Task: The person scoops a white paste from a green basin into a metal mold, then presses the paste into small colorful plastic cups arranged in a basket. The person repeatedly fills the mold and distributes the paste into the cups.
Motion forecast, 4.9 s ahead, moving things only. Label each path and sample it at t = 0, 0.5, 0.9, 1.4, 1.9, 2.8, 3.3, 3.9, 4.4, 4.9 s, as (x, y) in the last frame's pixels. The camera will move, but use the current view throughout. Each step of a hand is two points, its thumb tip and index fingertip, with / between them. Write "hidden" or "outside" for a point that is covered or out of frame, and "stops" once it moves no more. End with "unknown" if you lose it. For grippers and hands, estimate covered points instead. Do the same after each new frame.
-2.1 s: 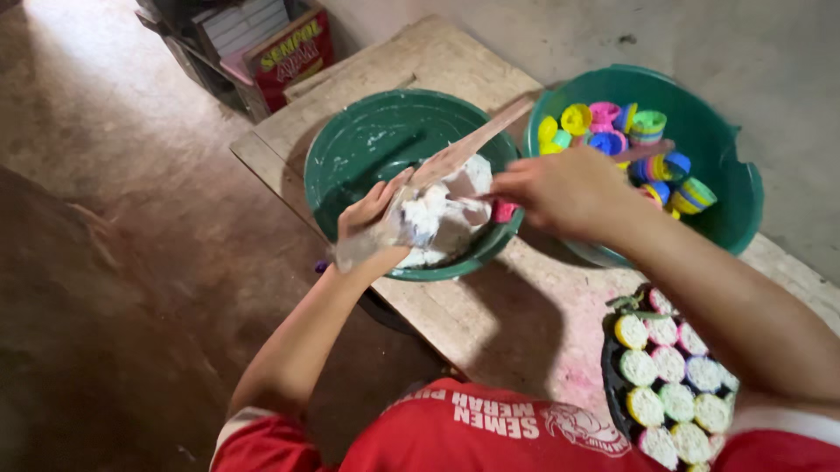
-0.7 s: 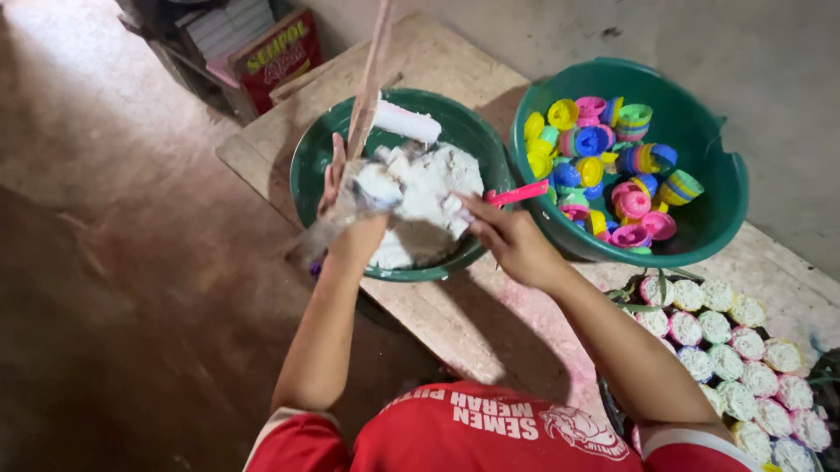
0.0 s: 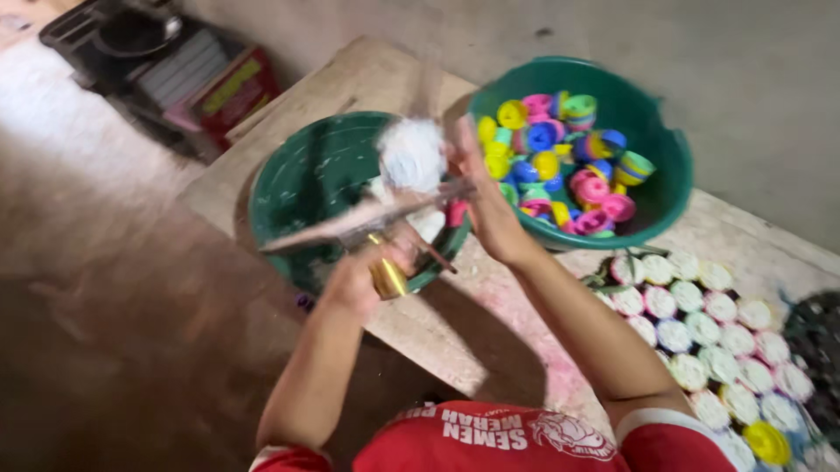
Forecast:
wooden and metal hand press: (391, 223) (640, 380) outside outside outside outside outside outside outside outside
left hand: (391, 250)/(405, 245) (600, 390)/(620, 366) outside outside outside (791, 322)/(805, 336) (802, 318)/(816, 331) (819, 321)/outside (786, 416)/(814, 395) (800, 422)/(815, 423)
right hand: (456, 195)/(455, 138) (696, 421)/(732, 417) outside outside outside outside outside outside outside outside

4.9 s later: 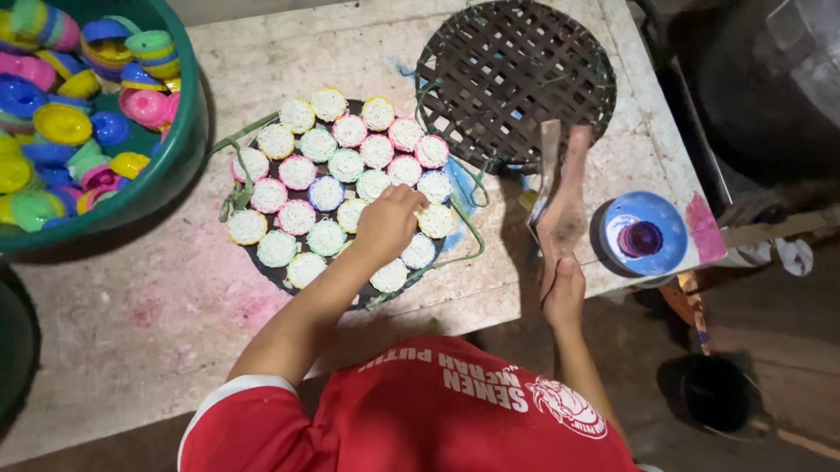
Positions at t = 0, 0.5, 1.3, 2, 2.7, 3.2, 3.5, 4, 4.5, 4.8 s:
wooden and metal hand press: (558, 220) (529, 241) (479, 250) stops
blue plastic cup: hidden hidden hidden hidden (77, 261) (240, 346) (288, 253) (241, 239) (245, 245) (245, 245)
yellow plastic cup: hidden hidden hidden hidden hidden (258, 349) (233, 328) (203, 315) (271, 268) (291, 254)
left hand: (416, 215)/(425, 207) (318, 305)/(314, 278) (33, 405)/(17, 381) (58, 345)/(67, 320) (4, 316)/(48, 267) (183, 359)/(229, 331) (159, 340)/(197, 318) (128, 328)/(150, 311) (196, 296)/(231, 283) (182, 298)/(221, 286)
right hand: (567, 258)/(547, 255) (528, 283)/(560, 281) (51, 181)/(36, 145) (55, 95)/(26, 33) (30, 352)/outside (204, 358)/(198, 339) (265, 250)/(270, 239) (227, 229)/(222, 218) (241, 256)/(243, 252) (271, 251)/(265, 237)

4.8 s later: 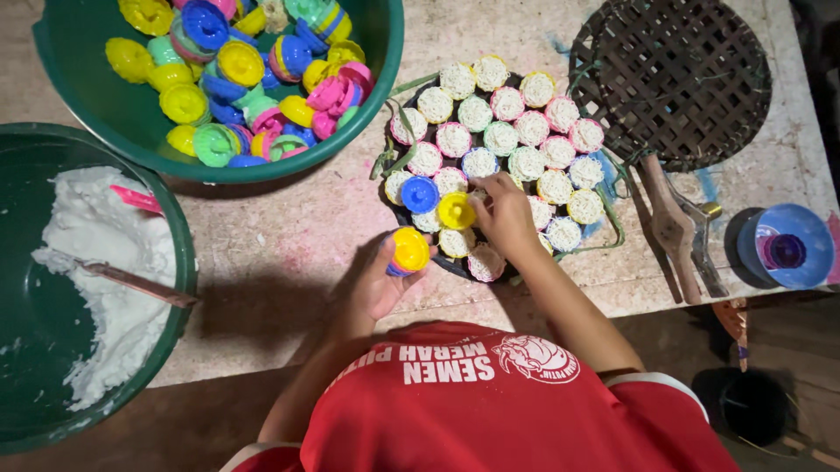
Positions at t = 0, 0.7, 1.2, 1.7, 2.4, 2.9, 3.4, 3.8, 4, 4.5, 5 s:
yellow plastic cup: (408, 249) (480, 231) stops
pink plastic cup: hidden (424, 253) (497, 222) (502, 189) (437, 153) stops
yellow plastic cup: hidden hidden hidden hidden hidden hidden hidden hidden (288, 82) (421, 273) (429, 258)
green plastic cup: hidden hidden hidden hidden hidden hidden hidden hidden hidden (373, 255) (406, 289)
blue plastic cup: hidden hidden hidden hidden hidden hidden hidden hidden hidden (368, 292) (391, 312)
left hand: (387, 239)/(412, 232) (404, 236)/(428, 233) (437, 243)/(456, 237) (471, 252)/(474, 243) (430, 245)/(435, 238) (296, 268)/(294, 254) (282, 268)/(279, 254) (292, 262)/(293, 248) (297, 251)/(298, 225) (350, 251)/(376, 240) (388, 268)/(411, 258)
right hand: (469, 203)/(464, 190) (494, 223)/(496, 211) (503, 211)/(495, 205) (515, 179)/(514, 171) (439, 133)/(437, 126) (346, 199)/(347, 198) (267, 101)/(263, 44) (259, 82)/(258, 38) (301, 128)/(271, 91) (418, 323)/(388, 261) (432, 254)/(414, 243)

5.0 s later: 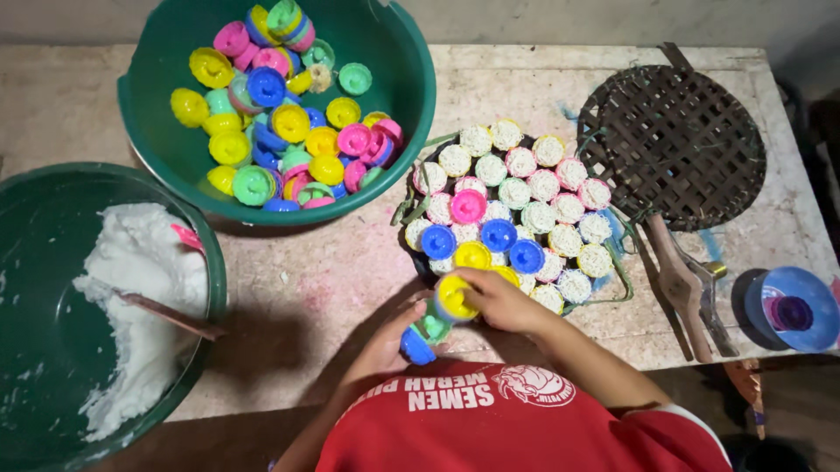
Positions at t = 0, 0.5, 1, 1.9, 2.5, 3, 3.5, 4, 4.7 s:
yellow plastic cup: (455, 296) (455, 170) (476, 154) stops
green plastic cup: (432, 325) (417, 299) (425, 276) (511, 133) (499, 184) stops
blue plastic cup: hidden hidden hidden (441, 297) (465, 272) (532, 210) (559, 258) (544, 306) (580, 286)
blue plastic cup: (416, 346) (405, 326) (412, 310) (418, 344) (442, 317) (432, 337) (415, 344) (443, 343) (542, 314)
left hand: (418, 302)/(439, 295) (404, 285)/(421, 277) (409, 283)/(422, 264) (423, 279)/(456, 281) (435, 261)/(481, 253) (444, 274)/(464, 273) (421, 276)/(438, 276) (446, 278)/(465, 279) (536, 344)/(554, 300)
right hand: (460, 292)/(442, 281) (467, 159)/(464, 150) (477, 160)/(478, 148) (513, 153)/(510, 111) (495, 209)/(491, 184) (541, 207)/(543, 198) (569, 250)/(565, 243) (554, 299)/(557, 290) (597, 313)/(588, 293)

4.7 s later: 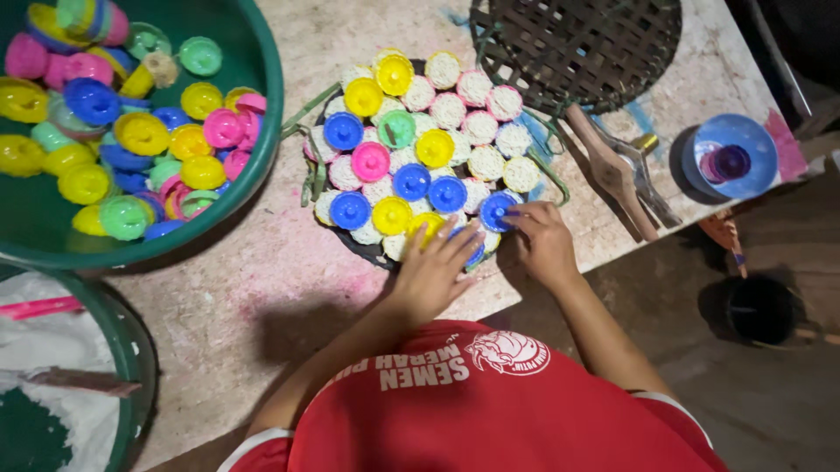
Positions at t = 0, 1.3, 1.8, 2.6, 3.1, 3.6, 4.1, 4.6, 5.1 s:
pink plastic cup: (370, 161) (370, 161) (383, 160) (358, 173) (351, 181) stops
green plastic cup: (395, 128) (395, 128) (391, 130) (379, 157) (386, 166) stops
yellow plastic cup: (434, 147) (434, 147) (434, 147) (434, 147) (434, 147) (434, 147) (433, 147) (411, 134) (368, 136)
left hand: (472, 282)/(476, 234) (347, 254)/(335, 227) (369, 157)/(374, 154) (345, 179)/(348, 175) (337, 216)/(336, 199) (329, 216)/(323, 206) (325, 212)/(314, 195) (302, 258)/(294, 242) (194, 301)/(176, 283)
right hand: (522, 233)/(507, 216) (408, 77)/(400, 65) (403, 143)/(399, 133) (386, 164)/(378, 155) (426, 182)/(416, 174) (420, 188)/(408, 175) (445, 152)/(439, 137) (420, 141)/(417, 134) (361, 135)/(349, 121)

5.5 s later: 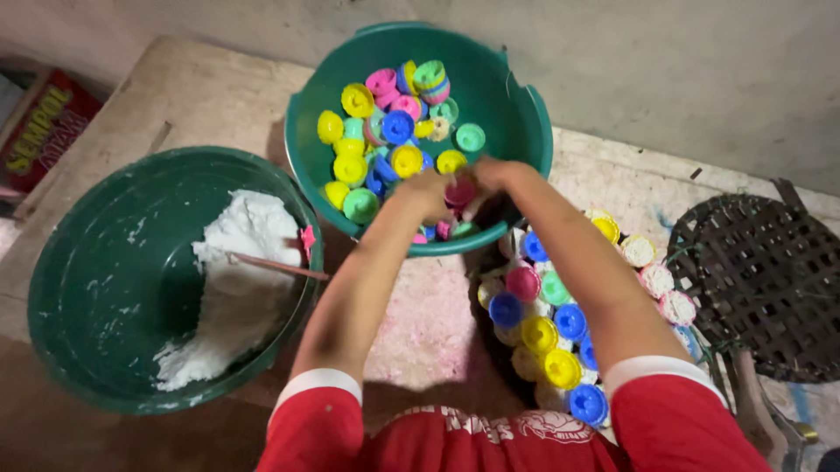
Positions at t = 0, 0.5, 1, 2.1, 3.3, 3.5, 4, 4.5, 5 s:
pink plastic cup: hidden hidden (534, 265) (655, 256) (673, 262) stops
yellow plastic cup: hidden hidden hidden hidden (616, 299) (621, 302) (639, 279) stops
pink-topped stack of plastic cups: hidden hidden (487, 240) (539, 318) (563, 333) (555, 321) (565, 307) (557, 300) (558, 304)
left hand: (446, 225)/(448, 188) (437, 236)/(435, 220) (477, 210)/(496, 198) (545, 304)/(552, 291) (572, 323)/(580, 305) (563, 313)/(571, 297) (576, 295)/(583, 281) (565, 291)/(571, 281) (564, 292)/(573, 284)
right hand: (462, 206)/(447, 177) (458, 216)/(450, 192) (510, 292)/(504, 233) (662, 245)/(674, 238) (626, 297)/(625, 281) (632, 306)/(631, 295) (655, 281)/(667, 275) (622, 312)/(626, 303) (616, 314)/(619, 300)

